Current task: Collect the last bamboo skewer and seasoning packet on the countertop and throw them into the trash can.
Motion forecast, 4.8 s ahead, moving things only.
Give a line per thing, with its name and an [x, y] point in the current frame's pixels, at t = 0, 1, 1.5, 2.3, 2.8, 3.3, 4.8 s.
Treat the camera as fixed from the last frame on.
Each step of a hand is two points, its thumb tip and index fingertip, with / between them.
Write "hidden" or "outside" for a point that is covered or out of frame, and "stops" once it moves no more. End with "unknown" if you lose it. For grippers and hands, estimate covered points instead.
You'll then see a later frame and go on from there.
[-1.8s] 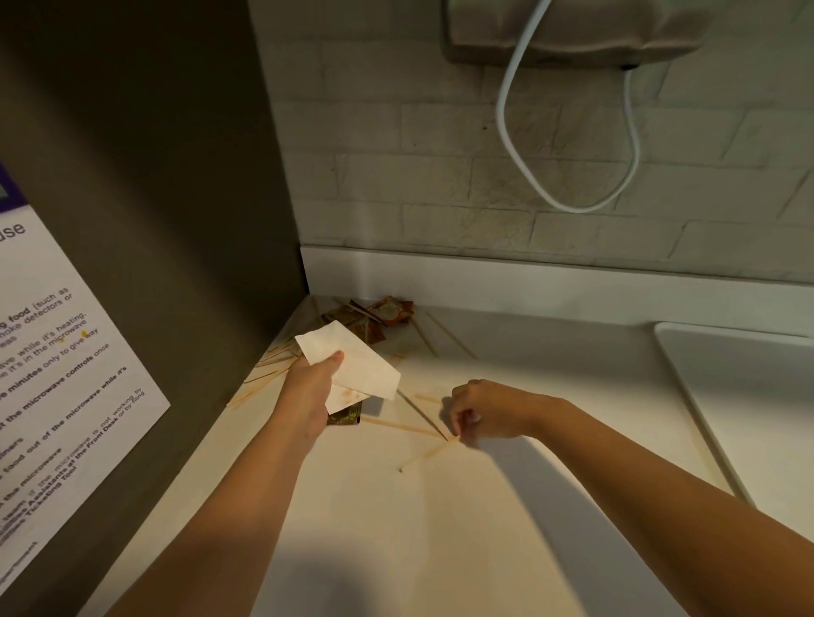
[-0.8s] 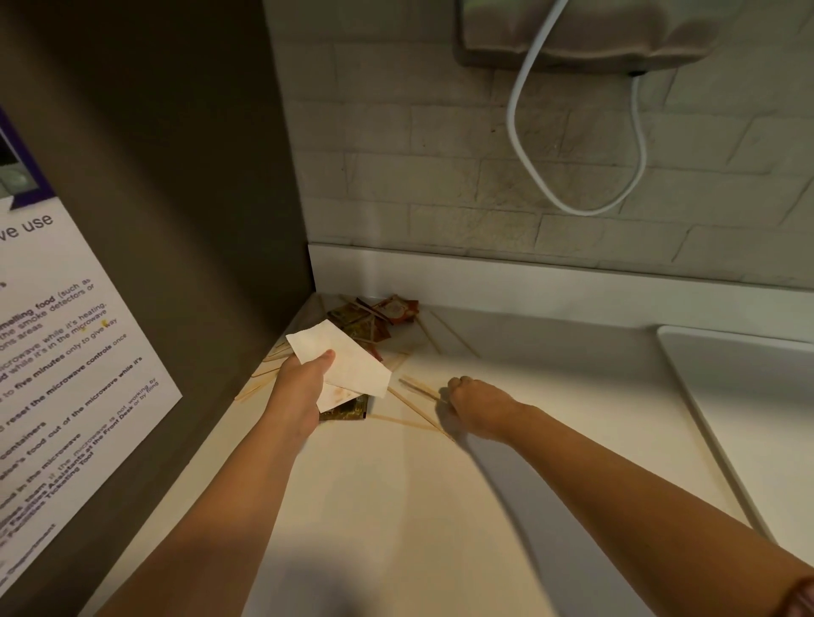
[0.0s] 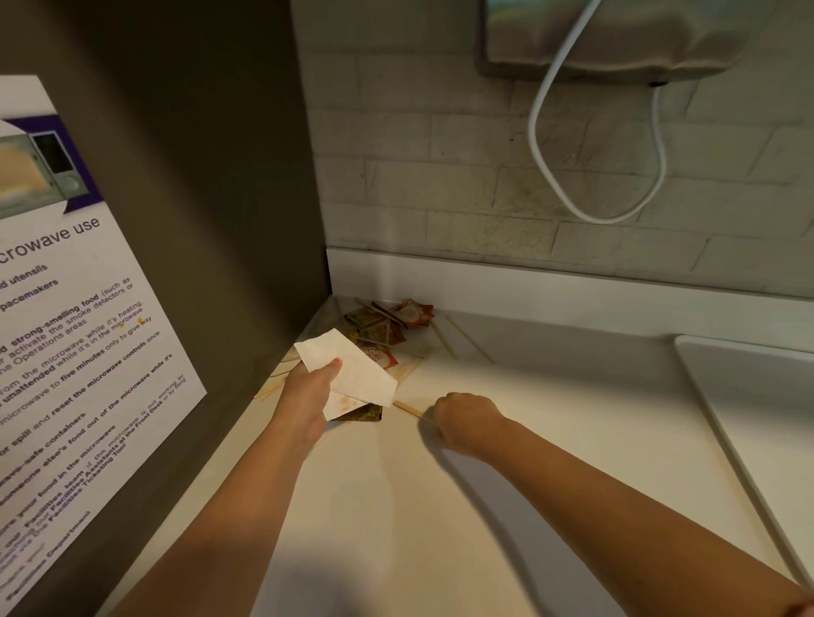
white paper napkin: [350, 371] [375, 394] [395, 393] [368, 362] [361, 360] [361, 362] [344, 358]
bunch of wooden sticks: [417, 412] [466, 423] [420, 419] [363, 395] [354, 392] [352, 394] [336, 390]
bunch of wooden sticks: [455, 338] [455, 338] [455, 338] [455, 331] [437, 341] [445, 339] [409, 381]
left hand: [341, 363]/[330, 358] [369, 382]/[361, 374] [407, 369]/[424, 376] [355, 353]/[351, 353] [350, 351]/[342, 354] [349, 354]/[345, 354] [328, 350]/[326, 350]
right hand: [440, 415]/[442, 423] [445, 401]/[461, 416] [412, 391]/[420, 409] [482, 335]/[483, 330] [441, 330]/[450, 324] [464, 343]/[466, 340] [419, 387]/[420, 385]

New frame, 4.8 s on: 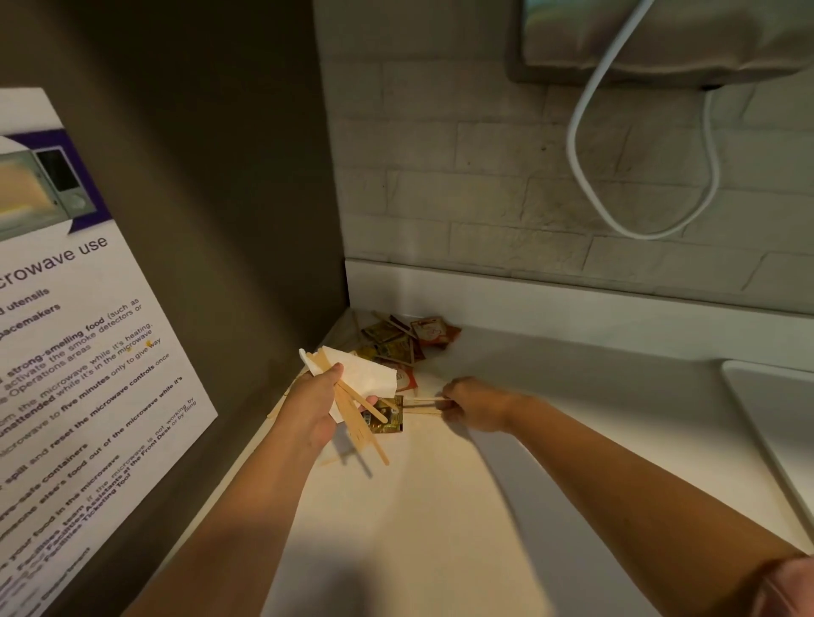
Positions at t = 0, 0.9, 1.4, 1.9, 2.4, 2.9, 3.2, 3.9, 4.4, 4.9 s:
white paper napkin: [361, 378] [406, 399] [450, 424] [569, 559] outside outside outside outside outside outside
bunch of wooden sticks: [352, 412] [396, 439] [480, 477] outside outside hidden outside outside outside outside
bunch of wooden sticks: [430, 403] [457, 378] [515, 436] outside outside hidden hidden outside outside outside
left hand: [345, 370]/[343, 369] [390, 393]/[392, 390] [474, 423]/[483, 417] [615, 587]/[627, 588] outside unknown
right hand: [440, 411]/[440, 408] [458, 383]/[459, 396] [517, 455]/[519, 485] outside unknown

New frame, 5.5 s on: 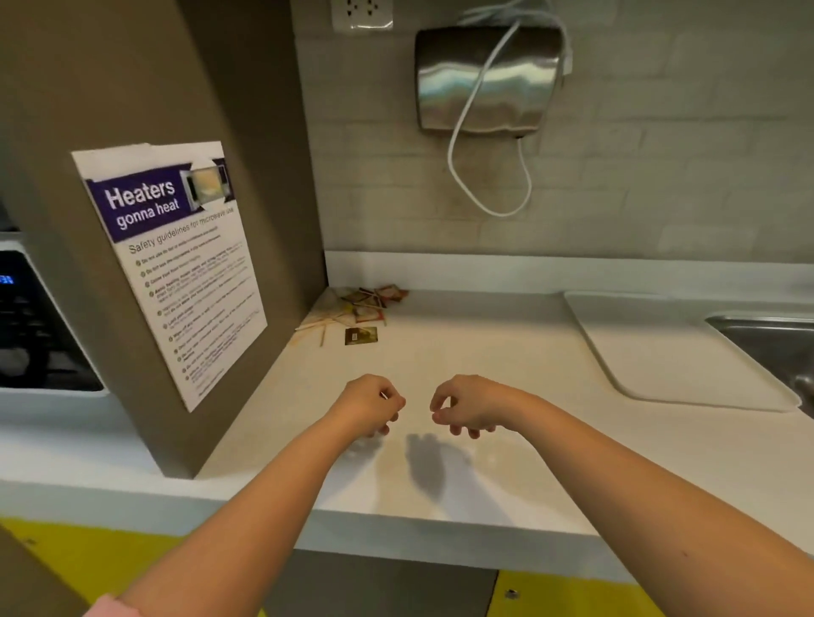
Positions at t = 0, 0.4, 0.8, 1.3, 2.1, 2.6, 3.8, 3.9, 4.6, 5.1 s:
gold and brown seasoning packet: [361, 336] [361, 336] [361, 336] [357, 331] [352, 319] [325, 326] [296, 342] [292, 341] [298, 336] [301, 328]
red and cream seasoning packet: [368, 314] [368, 314] [368, 314] [368, 314] [368, 314] [369, 319] [317, 346] [313, 346] [320, 342] [321, 333]
bunch of wooden sticks: [320, 323] [320, 323] [320, 323] [320, 323] [320, 323] [320, 323] [313, 330] [317, 330] [337, 334] [350, 300]
left hand: [402, 394]/[402, 402] [370, 350]/[378, 354] [364, 338]/[356, 334] [355, 336]/[346, 320] [354, 316]/[356, 310] [323, 316]/[318, 315] [311, 337]/[305, 340] [307, 336]/[301, 340] [313, 332]/[307, 336] [315, 323]/[311, 326]
right hand: [434, 415]/[431, 412] [418, 353]/[414, 361] [385, 336]/[388, 325] [359, 344]/[368, 335] [366, 298]/[363, 303] [364, 327]/[360, 307] [333, 335]/[313, 317] [334, 332]/[317, 320] [338, 318]/[335, 320] [342, 291]/[337, 296]

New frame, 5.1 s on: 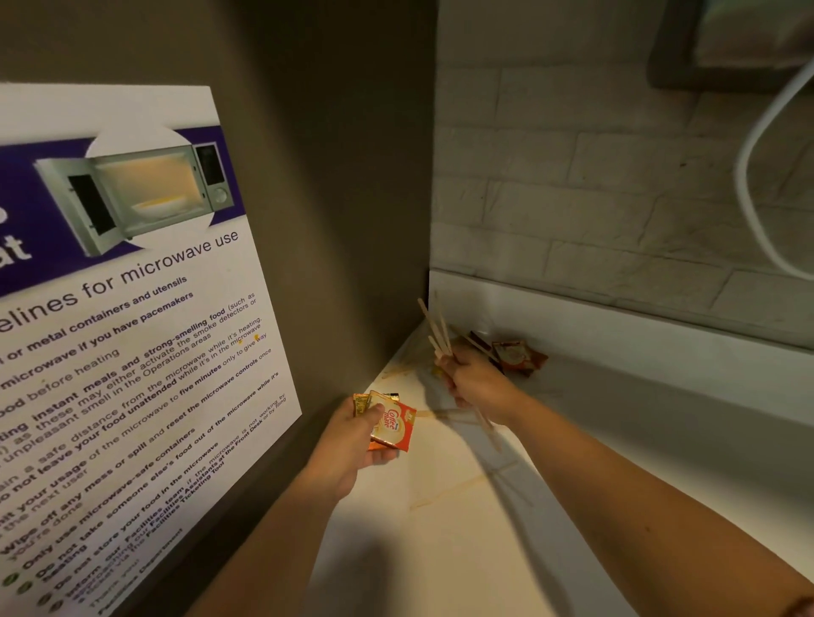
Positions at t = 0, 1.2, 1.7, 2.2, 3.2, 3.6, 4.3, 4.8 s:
red and cream seasoning packet: [392, 424] hidden [415, 393] [412, 395] [408, 398] [416, 402] [428, 413] [456, 426]
bunch of wooden sticks: [452, 364] [408, 384] [421, 409] [416, 407] [411, 411] [418, 418] [431, 433] [462, 449]
bunch of wooden sticks: hidden [489, 483] [497, 490] [475, 426] [491, 419] [485, 415] [506, 406] [527, 416]
left hand: [384, 408]/[380, 403] [421, 387]/[418, 376] [415, 385]/[406, 379] [411, 386]/[402, 378] [406, 387]/[401, 380] [414, 392]/[408, 386] [424, 402]/[419, 393] [453, 412]/[442, 401]
right hand: [440, 357]/[430, 365] [426, 399]/[417, 370] [472, 490]/[485, 472] [488, 449]/[491, 460] [505, 423]/[507, 416] [507, 427]/[510, 414] [524, 444]/[525, 430] [532, 421]/[529, 438]

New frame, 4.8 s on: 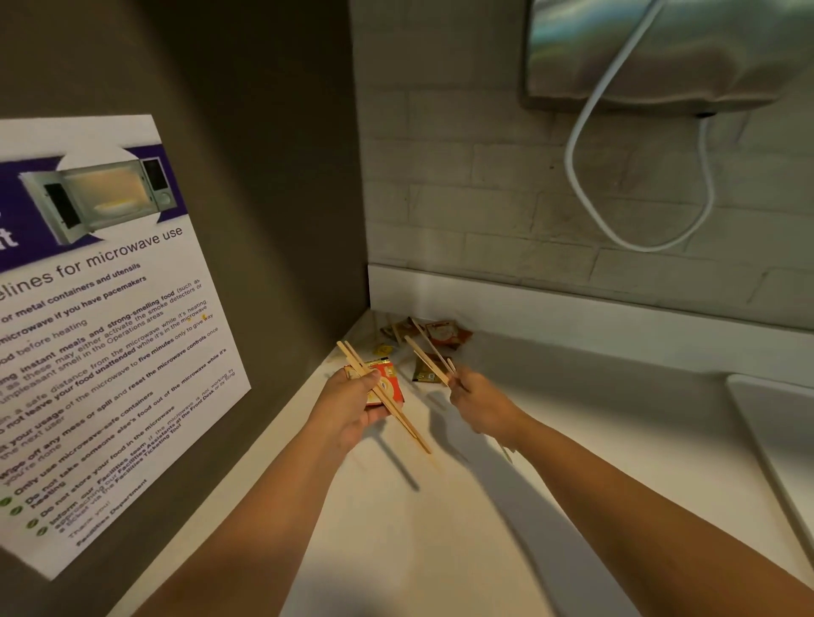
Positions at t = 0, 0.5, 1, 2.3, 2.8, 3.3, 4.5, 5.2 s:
red and cream seasoning packet: [384, 385] [428, 431] outside hidden outside outside hidden hidden
bunch of wooden sticks: [384, 397] [432, 453] outside hidden outside outside hidden hidden
bunch of wooden sticks: [443, 373] [474, 420] outside hidden hidden outside hidden hidden
left hand: [382, 375]/[375, 370] [426, 420]/[427, 410] [505, 585]/[515, 587] unknown
right hand: [447, 377]/[445, 391] [485, 428]/[474, 440] outside unknown

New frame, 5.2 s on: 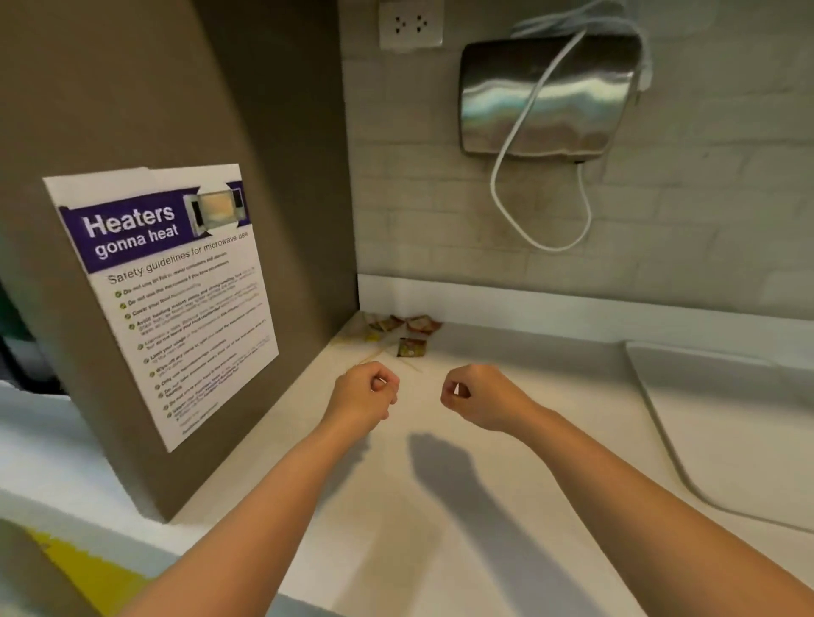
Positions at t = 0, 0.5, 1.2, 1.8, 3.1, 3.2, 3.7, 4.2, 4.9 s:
gold and brown seasoning packet: [411, 347] [411, 347] [408, 348] [387, 336] [377, 336] [377, 336] [357, 324] stops
red and cream seasoning packet: [422, 326] [422, 326] [422, 326] [422, 326] [393, 315] [387, 318] [370, 339] [370, 346] [367, 351]
gold and brown seasoning packet: hidden hidden hidden hidden [424, 327] [424, 329] [424, 336] [425, 338] [375, 338]
left hand: [389, 381]/[399, 386] [388, 338]/[396, 341] [379, 339]/[384, 337] [399, 329]/[396, 325] [373, 318]/[376, 323] [367, 312]/[380, 323] [374, 328]/[367, 323] [372, 331]/[365, 328] [373, 322]/[376, 325]
right hand: [444, 391]/[443, 398] [450, 360]/[456, 371] [405, 357]/[409, 333] [388, 320]/[385, 324] [400, 307]/[397, 308] [395, 310]/[394, 310] [421, 327]/[437, 319] [421, 343]/[431, 336] [369, 318]/[372, 320]

